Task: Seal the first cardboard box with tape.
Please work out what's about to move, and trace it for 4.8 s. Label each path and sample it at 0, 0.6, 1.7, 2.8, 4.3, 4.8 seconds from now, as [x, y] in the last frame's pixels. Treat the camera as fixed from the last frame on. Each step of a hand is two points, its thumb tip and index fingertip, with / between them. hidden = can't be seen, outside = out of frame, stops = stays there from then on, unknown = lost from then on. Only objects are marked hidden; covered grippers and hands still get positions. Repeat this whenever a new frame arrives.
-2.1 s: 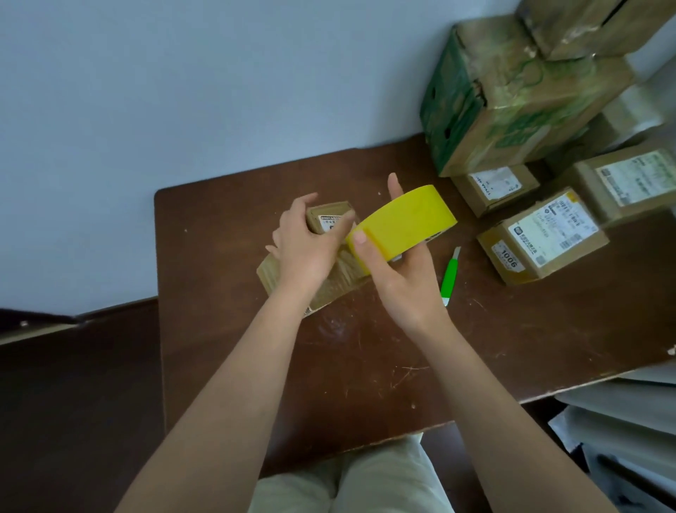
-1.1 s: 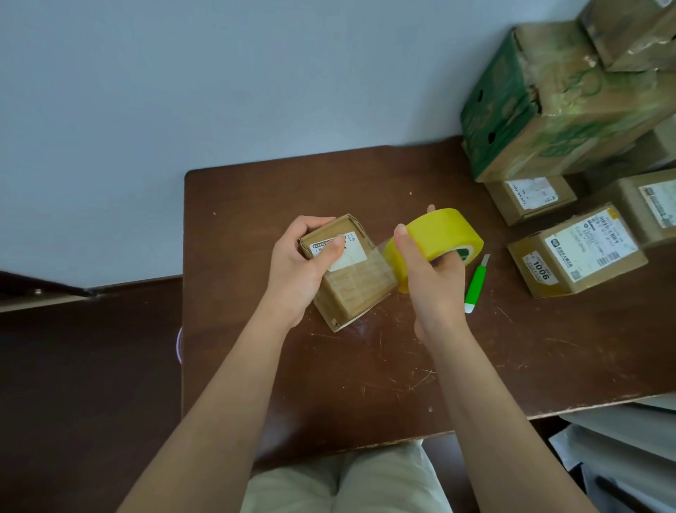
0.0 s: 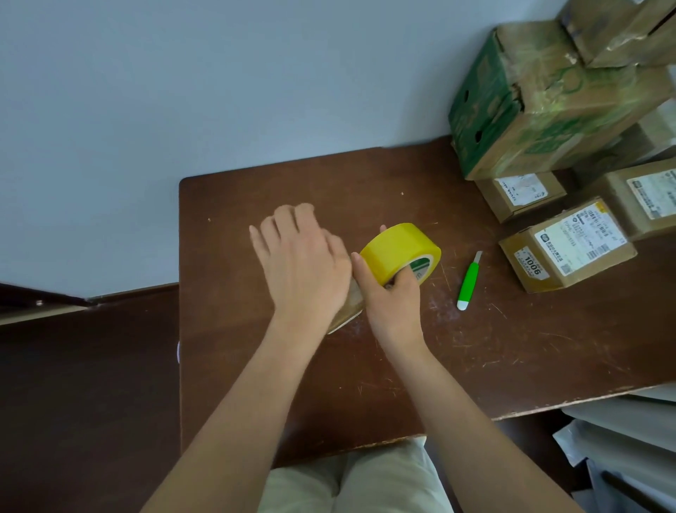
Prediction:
small cardboard box with barcode label: [338, 296] [328, 306] [375, 259] [388, 265] stops
yellow tape roll: [399, 257] [387, 273] [392, 308] [411, 252] [420, 247] [419, 247]
green utility knife: [469, 281] [469, 281] [469, 281] [469, 281] [408, 336] [439, 344]
left hand: [320, 238]/[312, 223] [324, 255]/[293, 245] [356, 320]/[366, 280] [412, 290]/[393, 271] [416, 290]/[395, 276] [409, 286]/[386, 269]
right hand: [354, 254]/[367, 276] [383, 246]/[371, 264] [368, 310]/[372, 285] [386, 286]/[380, 260] [399, 334]/[402, 320] [427, 341]/[429, 326]

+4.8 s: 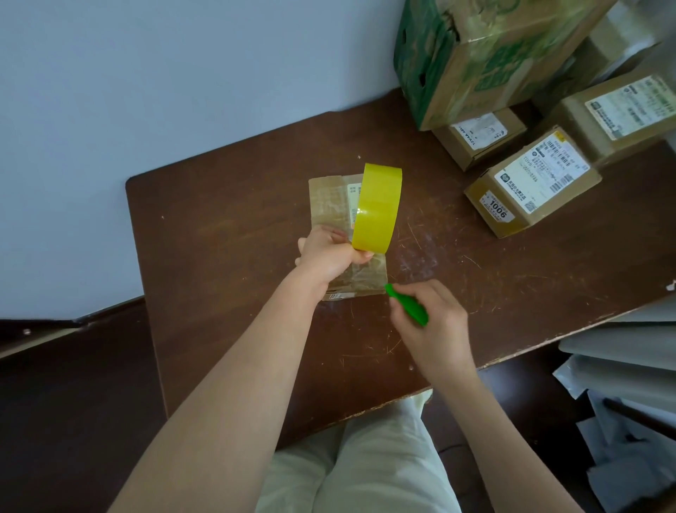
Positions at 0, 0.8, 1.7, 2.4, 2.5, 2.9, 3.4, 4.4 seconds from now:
small cardboard box with barcode label: [343, 227] [343, 227] [343, 227] [343, 227] [343, 227] [343, 227] [343, 227] [356, 234]
yellow tape roll: [377, 208] [376, 208] [373, 195] [384, 193] [394, 192] [483, 240] [519, 282] [502, 294]
green utility knife: [407, 304] [385, 294] [444, 288] [401, 290] stops
left hand: [372, 251]/[348, 238] [373, 252]/[348, 237] [379, 245]/[369, 244] [358, 242]/[365, 235] [359, 240]/[367, 234] [437, 266]/[432, 262] [471, 311]/[450, 298] [357, 228]/[354, 218]
right hand: [395, 302]/[395, 287] [376, 296]/[376, 283] [435, 286]/[437, 273] [401, 228]/[399, 219] [382, 199]/[380, 195] [458, 246]/[474, 220] [468, 301]/[487, 287] [452, 320]/[467, 331]

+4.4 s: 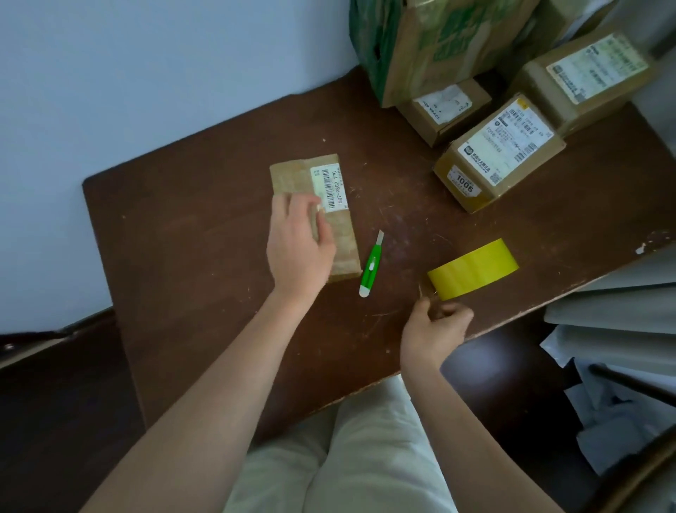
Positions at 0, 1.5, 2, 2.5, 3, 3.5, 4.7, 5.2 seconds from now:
small cardboard box with barcode label: [319, 219] [315, 219] [315, 219] [311, 213] [301, 208] [297, 209] [291, 218] [291, 218]
yellow tape roll: [472, 269] [472, 269] [472, 269] [472, 269] [472, 269] [472, 269] [471, 270] [457, 216]
left hand: [318, 213]/[314, 202] [333, 261]/[292, 229] [334, 270]/[290, 229] [274, 225]/[235, 190] [266, 244]/[266, 238] [274, 238]/[245, 250] [427, 292]/[424, 295] [383, 246]/[380, 242]
right hand: [426, 299]/[440, 309] [341, 257]/[348, 226] [341, 264]/[347, 227] [369, 221]/[375, 195] [346, 217]/[378, 194] [345, 224]/[371, 207] [434, 275]/[430, 261] [423, 220]/[459, 179]

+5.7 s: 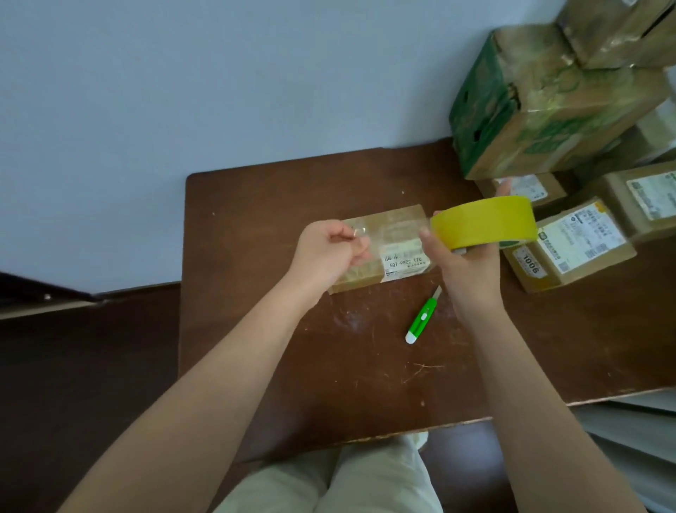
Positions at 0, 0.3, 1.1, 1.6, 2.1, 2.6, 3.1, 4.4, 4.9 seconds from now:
yellow tape roll: [484, 223] [445, 184] [440, 195] [442, 202] [442, 203] [440, 201] [460, 181] [420, 211] [416, 215]
left hand: [362, 240]/[363, 245] [343, 224]/[343, 203] [341, 236]/[348, 213] [340, 241]/[349, 216] [338, 243]/[349, 218] [345, 210]/[346, 208] [314, 205]/[319, 224] [298, 251]/[299, 265] [308, 253]/[308, 258]
right hand: [423, 229]/[499, 187] [391, 191]/[455, 152] [397, 194]/[445, 166] [398, 199]/[445, 172] [398, 199]/[445, 174] [394, 198]/[444, 172] [407, 178]/[469, 135] [375, 219]/[406, 183] [375, 225]/[393, 193]

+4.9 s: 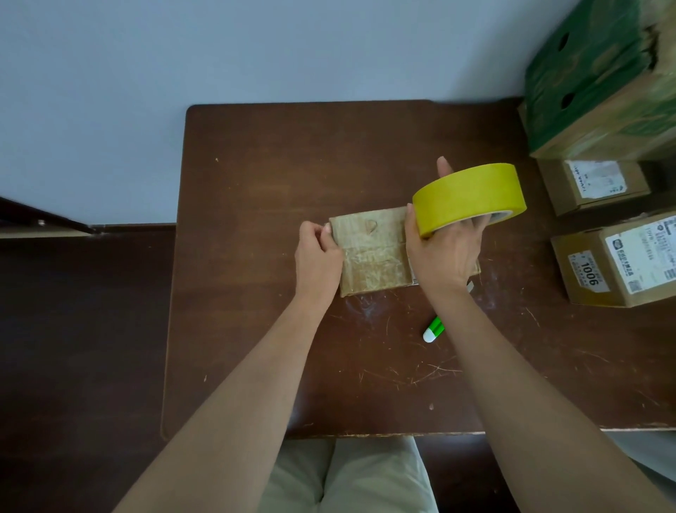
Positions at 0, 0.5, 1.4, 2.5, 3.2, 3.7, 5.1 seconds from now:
yellow tape roll: [469, 199] [469, 202] [471, 196] [612, 171] [592, 183] [600, 174] [579, 188]
left hand: [325, 226]/[325, 230] [322, 235]/[317, 218] [409, 182]/[388, 212] [396, 180]/[388, 230] [396, 180]/[388, 229] [400, 187]/[395, 217] [413, 204]/[410, 206]
right hand: [413, 204]/[443, 166] [414, 206]/[436, 175] [428, 190]/[477, 161] [535, 169]/[554, 175] [520, 177]/[543, 184] [544, 165]/[574, 158] [515, 177]/[554, 178]

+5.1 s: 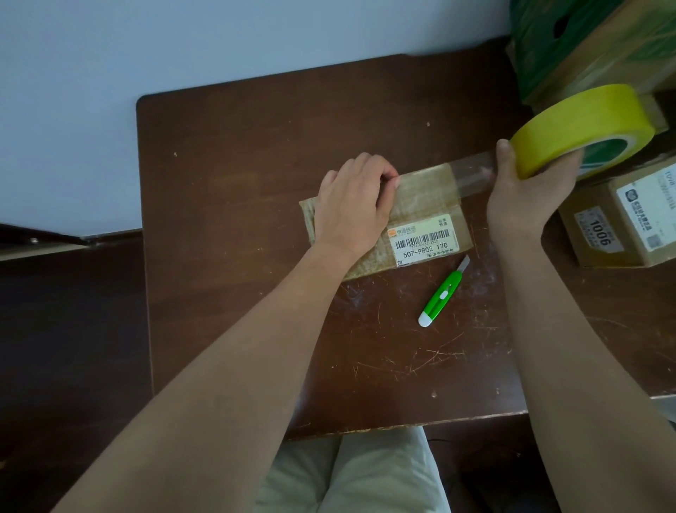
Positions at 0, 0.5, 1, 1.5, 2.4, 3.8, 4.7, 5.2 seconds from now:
small cardboard box with barcode label: [386, 222] [386, 222] [386, 222] [386, 222] [323, 220] [344, 192] [312, 212] [382, 229]
yellow tape roll: [581, 133] [534, 163] [530, 163] [527, 163] [443, 111] [468, 140] [399, 141] [340, 172]
left hand: [390, 177]/[387, 180] [395, 168]/[384, 170] [456, 156]/[423, 179] [459, 146]/[429, 184] [374, 227]/[286, 120] [371, 215]/[327, 125] [304, 87]/[305, 127] [321, 274]/[283, 208]
right hand: [503, 131]/[551, 125] [472, 159]/[524, 138] unknown

